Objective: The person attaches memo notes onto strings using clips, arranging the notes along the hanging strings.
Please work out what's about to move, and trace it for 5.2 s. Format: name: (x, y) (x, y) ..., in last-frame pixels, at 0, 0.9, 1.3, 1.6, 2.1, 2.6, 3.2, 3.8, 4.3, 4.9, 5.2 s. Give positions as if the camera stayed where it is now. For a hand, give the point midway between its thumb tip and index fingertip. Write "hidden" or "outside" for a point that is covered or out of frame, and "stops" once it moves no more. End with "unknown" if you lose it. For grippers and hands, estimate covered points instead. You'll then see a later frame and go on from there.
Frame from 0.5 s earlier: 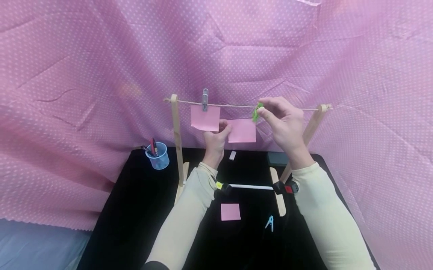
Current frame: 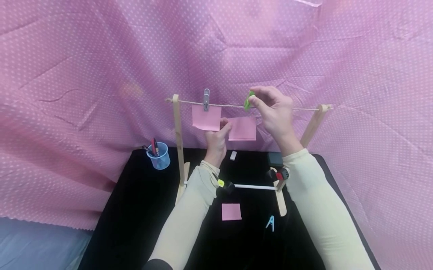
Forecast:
pink memo note: (242, 129) (241, 126) (239, 125) (242, 122) (238, 120) (238, 120) stops
green clothespin: (249, 101) (243, 103) stops
left hand: (223, 121) (222, 118) (220, 116) (222, 116) (222, 111) (221, 110) (221, 109) (221, 110) (223, 115) (217, 132) (216, 152)
right hand: (248, 95) (240, 97) (236, 102) (238, 102) (237, 100) (236, 100) (235, 101) (235, 100) (238, 99) (257, 101) (276, 117)

